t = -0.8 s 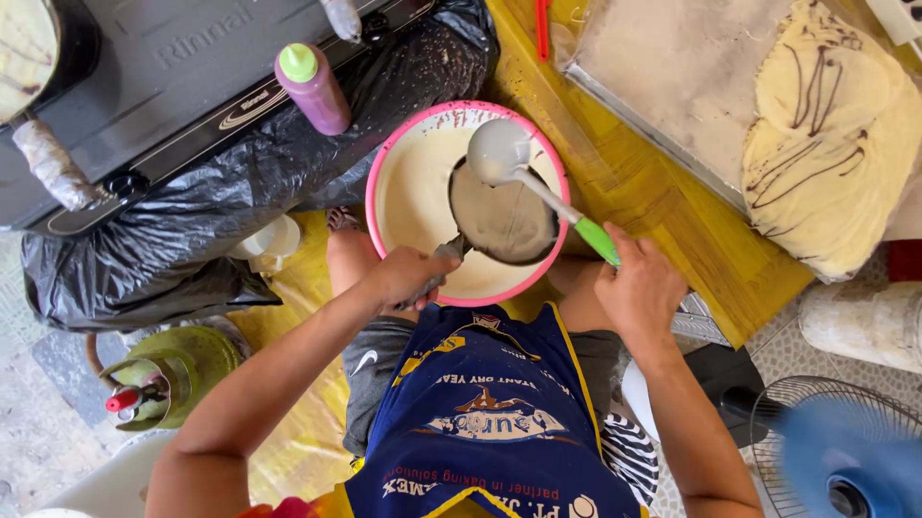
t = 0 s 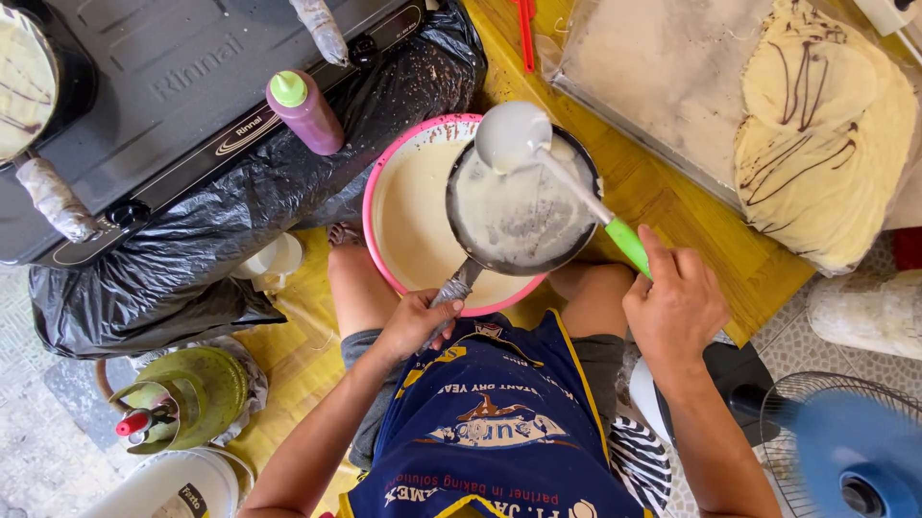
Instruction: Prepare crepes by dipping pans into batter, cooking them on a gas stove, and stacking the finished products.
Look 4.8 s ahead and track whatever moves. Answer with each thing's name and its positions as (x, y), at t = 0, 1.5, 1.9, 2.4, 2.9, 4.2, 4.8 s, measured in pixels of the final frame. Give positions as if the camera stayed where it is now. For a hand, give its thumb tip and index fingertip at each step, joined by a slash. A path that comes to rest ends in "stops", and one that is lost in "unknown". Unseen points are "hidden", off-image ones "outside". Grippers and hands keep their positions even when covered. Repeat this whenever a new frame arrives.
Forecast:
small black frying pan with wrapped handle: (523, 201) (470, 198) (472, 206) (366, 65) outside hidden (11, 95)
small black frying pan with wrapped handle: (23, 83) (23, 83) (23, 83) outside outside (733, 2) (88, 287)
ladle with green handle: (566, 178) (536, 277) (542, 277) (551, 277) (561, 278) stops
crepe with chocolate stripes: (20, 83) (20, 83) (20, 83) outside outside (823, 133) (823, 133)
left hand: (459, 302)/(453, 316) (416, 282)/(401, 282) (451, 298)/(447, 316) (341, 240)/(350, 247) (59, 168)/(94, 183) (475, 241)/(470, 222) (297, 377)/(282, 365)
right hand: (650, 276)/(644, 230) (556, 296)/(547, 278) (332, 242)/(326, 241) outside (520, 165)/(481, 154) (712, 129)/(718, 132) (319, 143)/(367, 70)

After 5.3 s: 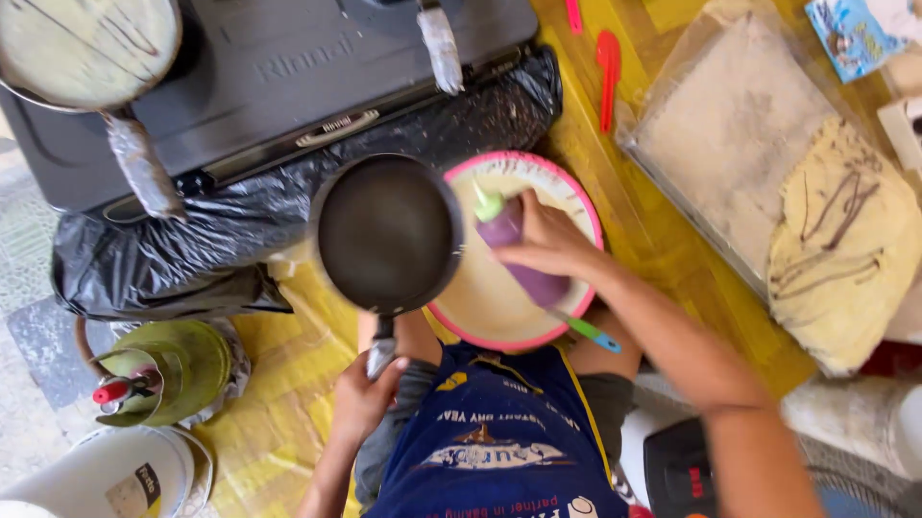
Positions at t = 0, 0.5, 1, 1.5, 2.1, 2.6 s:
small black frying pan with wrapped handle: (386, 233) (583, 290) (563, 266) (239, 224) (453, 263) (498, 242)
ladle with green handle: (579, 325) (579, 325) (579, 325) (575, 323) (571, 321) (633, 283)
purple squeeze bottle with green cap: (521, 252) (645, 366) (667, 349) (421, 121) (390, 133) (390, 133)
left hand: (404, 359)/(394, 371) (524, 373)/(505, 380) (511, 363)/(498, 369) (305, 371)/(303, 375) (418, 373)/(411, 377) (436, 317)/(408, 315)
right hand: (497, 258)/(520, 200) (609, 359)/(630, 320) (622, 343)/(653, 312) (396, 149)/(436, 92) (589, 336)/(595, 334) (693, 317)/(691, 315)

